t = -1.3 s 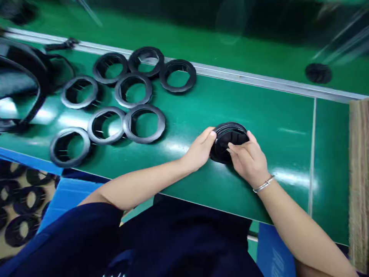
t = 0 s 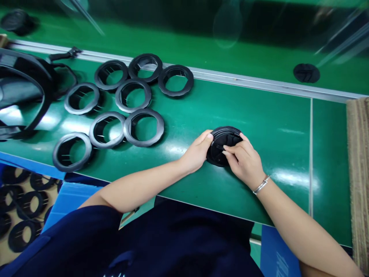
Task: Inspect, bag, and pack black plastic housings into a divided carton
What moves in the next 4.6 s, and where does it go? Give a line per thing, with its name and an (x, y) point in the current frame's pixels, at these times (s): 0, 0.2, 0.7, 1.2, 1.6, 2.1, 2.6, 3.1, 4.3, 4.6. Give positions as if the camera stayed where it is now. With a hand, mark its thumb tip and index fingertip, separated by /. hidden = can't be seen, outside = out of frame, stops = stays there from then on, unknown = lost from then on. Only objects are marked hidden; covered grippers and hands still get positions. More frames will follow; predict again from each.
black round vent assembly: (225, 146) (223, 149) (223, 153) (234, 154) (236, 166) outside (221, 19) stops
black plastic ring housing: (176, 81) (176, 81) (176, 81) (176, 81) (176, 81) (176, 81) (176, 81) (201, 82) (220, 134) (226, 136)
black louvered vent insert: (306, 73) (306, 73) (306, 73) (306, 73) (306, 73) (306, 73) (319, 56) (258, 146) (255, 143) (266, 145)
left hand: (215, 132)/(219, 137) (221, 139)/(219, 138) (218, 146)/(216, 141) (219, 147)/(219, 138) (216, 133)/(221, 136) (218, 143)/(223, 142) (206, 124)/(211, 123) (194, 90)/(203, 85) (215, 125)/(219, 123) (221, 125)/(223, 128)
right hand: (224, 151)/(223, 149) (223, 153)/(221, 151) (221, 155)/(220, 155) (231, 141)/(231, 141) (225, 149)/(233, 138) (232, 55)/(232, 39) (321, 44)/(318, 56) (257, 141)/(254, 137) (261, 144)/(257, 141) (270, 144)/(265, 142)

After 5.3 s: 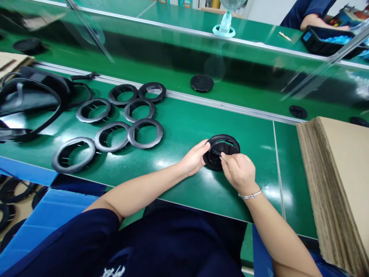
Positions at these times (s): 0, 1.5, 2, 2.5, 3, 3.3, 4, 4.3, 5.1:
black plastic ring housing: (222, 152) (214, 157) (215, 159) (213, 162) (216, 158) (218, 158) (245, 83) (229, 84) (229, 84)
black plastic ring housing: (152, 92) (152, 92) (152, 92) (152, 92) (152, 92) (152, 92) (152, 92) (152, 92) (178, 90)
black louvered vent insert: (221, 153) (215, 158) (215, 159) (214, 161) (216, 158) (218, 158) (245, 82) (229, 84) (229, 84)
left hand: (214, 142)/(217, 143) (212, 155)/(211, 149) (214, 154)/(213, 149) (210, 155)/(210, 154) (208, 154)/(210, 151) (215, 153)/(213, 150) (209, 141)/(210, 139) (209, 142)/(211, 141) (171, 85)/(178, 88)
right hand: (222, 157)/(222, 159) (215, 160)/(213, 159) (213, 160)/(213, 159) (212, 164)/(212, 166) (222, 153)/(223, 150) (220, 154)/(222, 151) (238, 98)/(239, 90) (275, 91)/(272, 99) (246, 151)/(246, 146)

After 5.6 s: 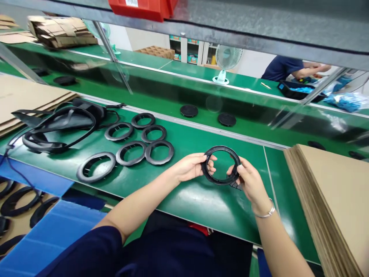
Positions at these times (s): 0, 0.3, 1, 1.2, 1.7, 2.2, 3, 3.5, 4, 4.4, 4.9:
black plastic ring housing: (221, 165) (220, 154) (218, 162) (220, 163) (219, 166) (219, 166) (219, 167) (219, 164) (218, 165) (217, 166) (214, 169)
black louvered vent insert: (234, 180) (234, 180) (223, 164) (219, 161) (218, 164) (218, 163) (218, 165) (218, 164) (217, 164) (217, 165) (214, 168)
left hand: (209, 156)/(215, 158) (212, 151)/(215, 150) (213, 153)/(212, 157) (213, 154)/(215, 156) (214, 157)/(214, 161) (213, 155)/(213, 161) (211, 157)/(213, 163) (211, 156)/(213, 162) (211, 156)/(213, 163) (210, 158)/(213, 162) (214, 168)/(212, 164)
right hand: (237, 163)/(231, 157) (223, 170)/(222, 168) (227, 166)/(226, 165) (220, 165)/(220, 164) (219, 169)/(219, 170) (219, 169)/(220, 174) (219, 172)/(218, 173) (220, 172)/(218, 172) (219, 171)/(219, 171) (218, 171)/(217, 171) (214, 173)/(214, 175)

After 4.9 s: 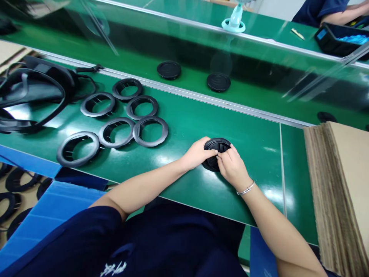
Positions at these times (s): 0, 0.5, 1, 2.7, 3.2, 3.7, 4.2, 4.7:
black plastic ring housing: (217, 154) (230, 152) (216, 158) (242, 82) stops
black plastic ring housing: (150, 132) (150, 132) (150, 132) (150, 132) (150, 132) (217, 179) (217, 139) (222, 143)
black louvered vent insert: (218, 154) (230, 152) (216, 158) (242, 82) stops
black louvered vent insert: (326, 118) (326, 118) (326, 118) (326, 118) (326, 118) (326, 118) (236, 154) (231, 162)
left hand: (218, 151)/(215, 146) (217, 151)/(218, 145) (217, 143)/(218, 144) (215, 145)/(210, 138) (176, 144)/(178, 143) (200, 149)/(211, 164) (206, 128)/(212, 131) (210, 132)/(213, 134)
right hand: (218, 157)/(217, 159) (226, 149)/(226, 148) (220, 154)/(226, 146) unknown

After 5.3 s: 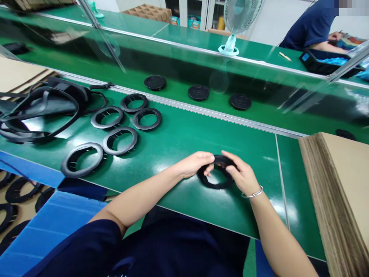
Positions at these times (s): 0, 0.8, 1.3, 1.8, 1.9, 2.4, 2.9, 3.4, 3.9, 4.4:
black plastic ring housing: (217, 172) (212, 154) (222, 162) (221, 162) (221, 162) (223, 163) (223, 162) stops
black louvered vent insert: (231, 167) (233, 162) (222, 164) (220, 164) (220, 164) (223, 166) (223, 164) stops
left hand: (218, 155)/(217, 164) (208, 143)/(208, 149) (215, 152)/(219, 156) stops
right hand: (231, 164)/(224, 153) (237, 163)/(235, 161) (224, 170)/(222, 171) (223, 167)/(225, 171) (223, 167)/(225, 171) (223, 169)/(223, 169) (223, 170)/(222, 170) (221, 169)/(221, 168) stops

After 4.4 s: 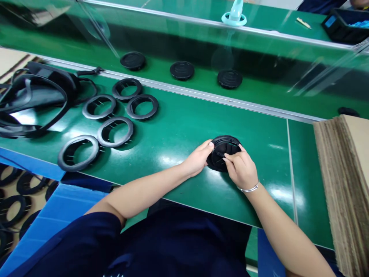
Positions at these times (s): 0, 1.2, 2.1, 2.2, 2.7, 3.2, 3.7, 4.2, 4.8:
black plastic ring housing: (224, 153) (218, 156) (219, 155) (227, 140) (260, 81) stops
black plastic ring housing: (142, 107) (142, 107) (142, 107) (142, 107) (142, 107) (142, 107) (139, 104) (219, 140) (211, 129)
black louvered vent insert: (224, 155) (218, 156) (219, 155) (227, 140) (260, 81) stops
black louvered vent insert: (348, 112) (348, 112) (348, 112) (348, 112) (319, 98) (289, 85) (226, 146) (226, 146) (230, 148)
left hand: (218, 140)/(220, 145) (215, 153)/(215, 146) (209, 134)/(207, 133) (207, 134)/(204, 128) (214, 159)/(219, 145) (225, 165)/(229, 152) (156, 108)/(154, 112) (199, 130)/(202, 137) (200, 118)/(205, 121)
right hand: (225, 159)/(224, 158) (221, 159)/(221, 153) (226, 148)/(224, 149) unknown

